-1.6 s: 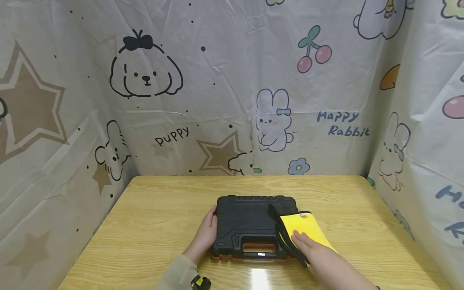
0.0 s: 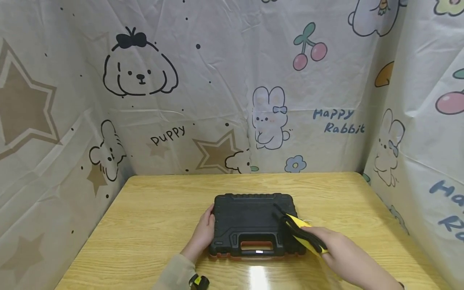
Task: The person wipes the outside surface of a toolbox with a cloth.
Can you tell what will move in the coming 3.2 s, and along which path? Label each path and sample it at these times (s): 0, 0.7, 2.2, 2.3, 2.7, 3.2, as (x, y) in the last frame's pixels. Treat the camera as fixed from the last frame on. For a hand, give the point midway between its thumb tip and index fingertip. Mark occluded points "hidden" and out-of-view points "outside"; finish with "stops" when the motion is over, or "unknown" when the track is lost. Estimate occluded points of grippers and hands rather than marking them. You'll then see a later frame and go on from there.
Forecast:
yellow cloth with black trim: (303, 234) (326, 212) (329, 214) (329, 216) (331, 220) hidden
right hand: (303, 236) (328, 201) (312, 212) (310, 216) (307, 224) unknown

